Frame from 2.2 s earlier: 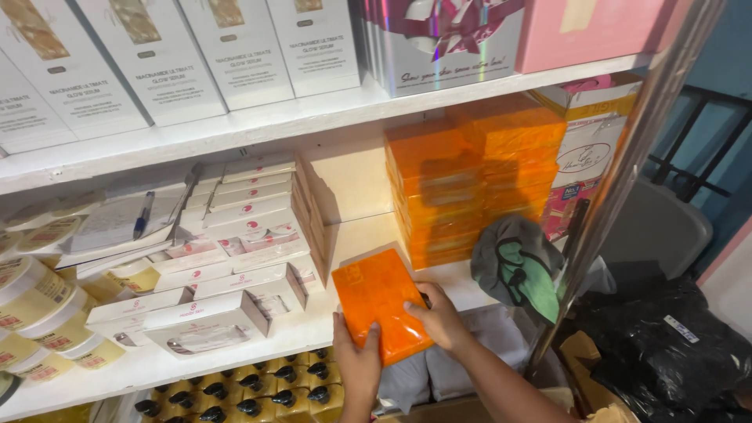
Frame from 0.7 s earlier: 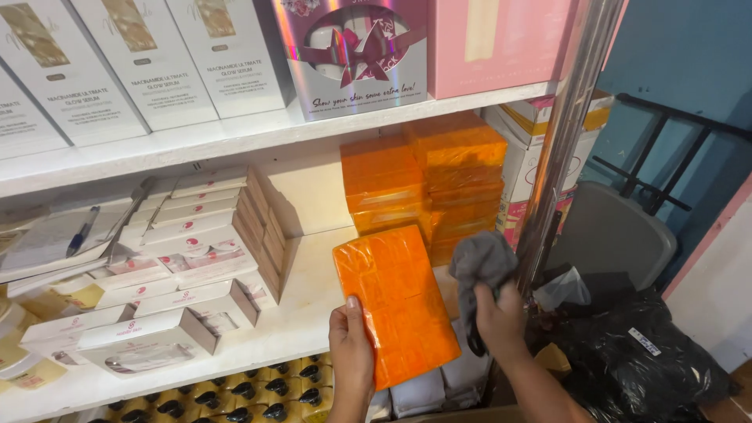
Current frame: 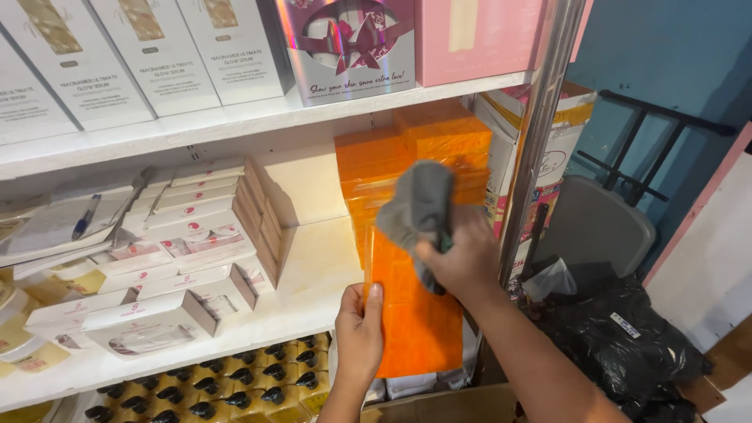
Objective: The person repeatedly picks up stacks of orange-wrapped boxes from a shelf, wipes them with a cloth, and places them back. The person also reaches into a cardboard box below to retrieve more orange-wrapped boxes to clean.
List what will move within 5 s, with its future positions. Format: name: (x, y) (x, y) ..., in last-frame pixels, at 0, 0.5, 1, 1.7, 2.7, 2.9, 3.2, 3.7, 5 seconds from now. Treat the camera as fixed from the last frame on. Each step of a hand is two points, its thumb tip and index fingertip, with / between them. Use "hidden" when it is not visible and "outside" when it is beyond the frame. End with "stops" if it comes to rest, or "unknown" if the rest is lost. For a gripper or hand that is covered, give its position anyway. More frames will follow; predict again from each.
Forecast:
orange wrapped pack: (411, 303) (413, 277) (445, 266) (434, 301) (359, 296) (364, 291) (378, 282) (384, 196) (384, 149)
gray and green cloth: (421, 214) (487, 351) (492, 328) (459, 234) (476, 245) (454, 252) (456, 271) stops
left hand: (375, 288)/(382, 293) (356, 272)/(385, 271) (466, 285)/(417, 256) (376, 293)/(417, 279) (309, 304)/(333, 280) (311, 301)/(338, 277) (318, 286)/(348, 266) (332, 192)/(356, 186) (384, 233)/(366, 174)
right hand: (418, 248)/(434, 221) (486, 308)/(471, 297) (495, 317)/(464, 307) (446, 248)/(451, 230) (453, 259)/(457, 240) (442, 270)/(454, 246) (450, 250)/(451, 252) (435, 216)/(428, 217) (405, 223)/(415, 166)

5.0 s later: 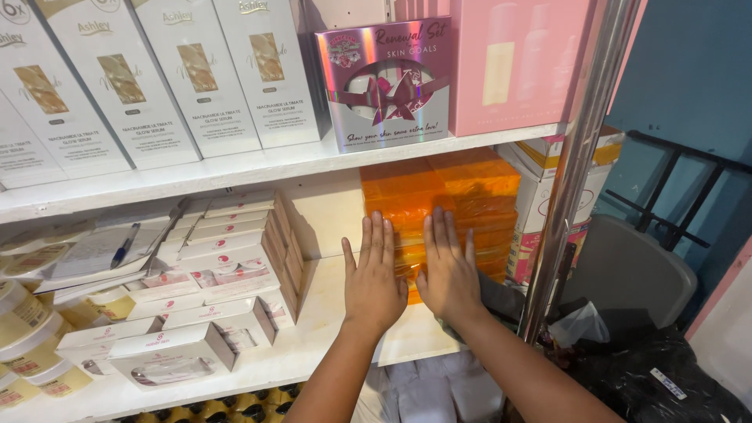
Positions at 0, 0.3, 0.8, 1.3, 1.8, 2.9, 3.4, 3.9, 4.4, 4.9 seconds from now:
left hand: (398, 280)/(383, 221) (402, 279)/(380, 220) (408, 281)/(383, 222) (428, 305)/(415, 250) (456, 367)/(439, 305) (515, 375)/(501, 326) (518, 417)/(509, 359) outside outside outside/(508, 409)
right hand: (420, 270)/(431, 214) (425, 271)/(426, 215) (423, 275)/(428, 217) (443, 298)/(452, 237) (466, 364)/(472, 303) (523, 383)/(524, 326) (533, 420)/(532, 359) outside outside outside/(539, 414)

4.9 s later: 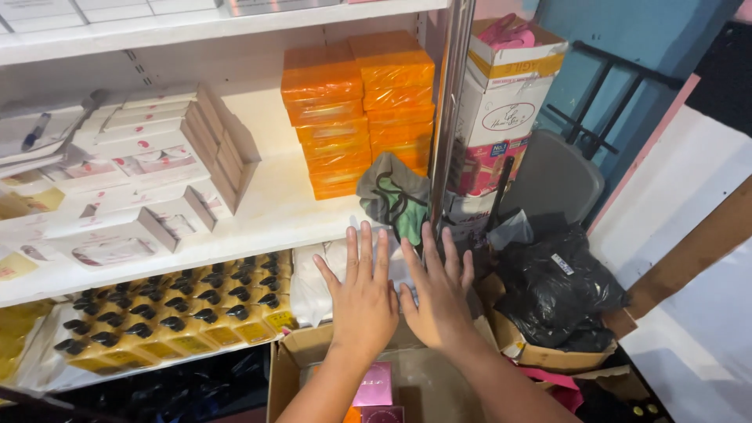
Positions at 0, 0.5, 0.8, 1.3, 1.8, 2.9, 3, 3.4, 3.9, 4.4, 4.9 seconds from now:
orange wrapped pack: (351, 416) (351, 416) (351, 416) (351, 416) (351, 416) (351, 416) (351, 416) (351, 416) (351, 416) (351, 416) (339, 396)
left hand: (389, 288)/(379, 233) (387, 268)/(378, 219) (357, 253)/(351, 201) (341, 247)/(335, 196) (341, 242)/(333, 191) (337, 283)/(350, 237) (335, 294)/(352, 249) (322, 322)/(349, 304) (328, 347)/(349, 333) (335, 375)/(354, 356) (347, 398)/(371, 382)
right hand: (403, 285)/(404, 237) (396, 267)/(396, 220) (365, 254)/(372, 209) (344, 253)/(349, 213) (347, 250)/(351, 209) (335, 293)/(363, 257) (331, 301)/(362, 264) (322, 339)/(354, 312) (319, 372)/(348, 346) (328, 391)/(357, 380) (337, 405)/(369, 401)

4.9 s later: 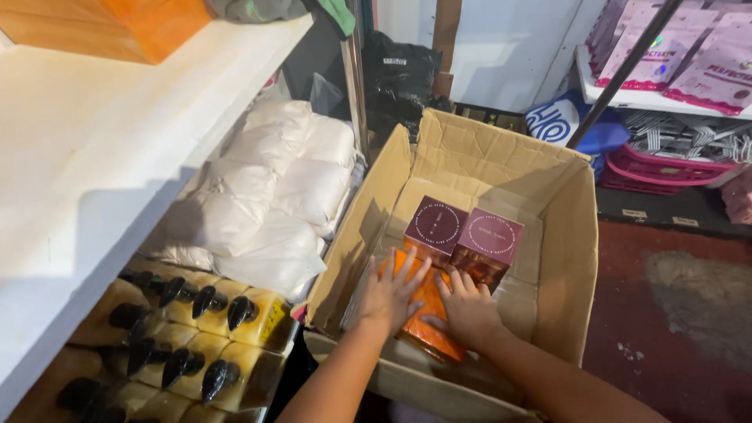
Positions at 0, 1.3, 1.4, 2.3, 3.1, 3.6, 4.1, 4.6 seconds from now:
gray and green cloth: (276, 9) (276, 9) (276, 9) (276, 9) (276, 9) outside outside outside
orange wrapped pack: (425, 305) (472, 228) hidden hidden hidden hidden hidden hidden
left hand: (423, 306)/(427, 258) (351, 219)/(355, 214) (346, 208)/(350, 198) outside outside outside outside outside
right hand: (425, 322)/(442, 277) (444, 265)/(475, 256) (457, 238)/(476, 239) outside/(324, 7) outside outside outside outside

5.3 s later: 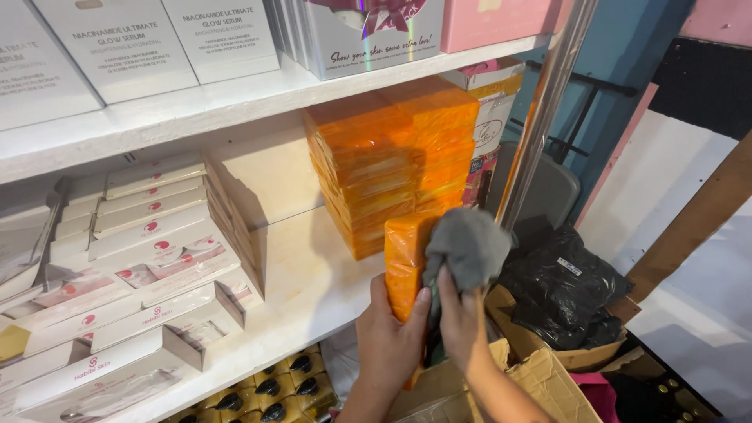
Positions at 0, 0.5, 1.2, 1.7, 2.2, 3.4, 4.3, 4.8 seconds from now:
gray and green cloth: (465, 250) (503, 261) (451, 280) (425, 218) (451, 198) (429, 247) (370, 295) (370, 295)
orange wrapped pack: (407, 282) (442, 298) (399, 264) (408, 294) (405, 283) (326, 255) (389, 190) (397, 141)
left hand: (425, 292)/(401, 277) (430, 302)/(403, 264) (367, 280)/(383, 292) (383, 282)/(387, 293) (377, 289)/(373, 293) (277, 283)/(305, 264) (346, 208)/(361, 210) (388, 172)/(360, 134)
right hand: (447, 273)/(442, 257) (484, 278)/(460, 267) (434, 314)/(454, 266) (406, 242)/(419, 220) (433, 207)/(441, 211) (417, 244)/(420, 230) (453, 214)/(436, 203) (447, 116)/(438, 127)

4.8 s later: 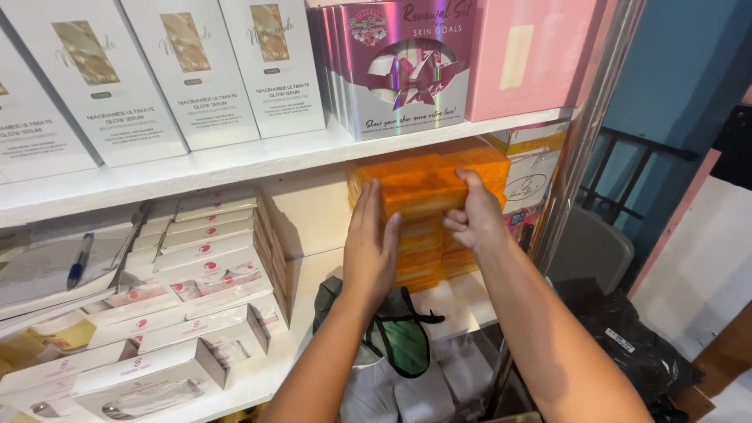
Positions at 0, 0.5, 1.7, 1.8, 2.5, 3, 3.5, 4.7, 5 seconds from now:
orange wrapped pack: (411, 188) (415, 178) (404, 171) (408, 170) (392, 164) stops
left hand: (396, 216)/(374, 181) (403, 220)/(385, 179) (411, 225)/(381, 166) (410, 224)/(380, 164) (406, 248)/(383, 186) (419, 314)/(399, 260) (412, 365)/(394, 305) outside/(433, 362) (420, 410)/(429, 353)
right hand: (462, 169)/(454, 178) (436, 226)/(474, 182) (432, 228)/(453, 172) (433, 227)/(454, 171) (432, 237)/(438, 179) (433, 303)/(433, 247) (430, 354)/(419, 303) outside/(462, 362) outside/(454, 366)

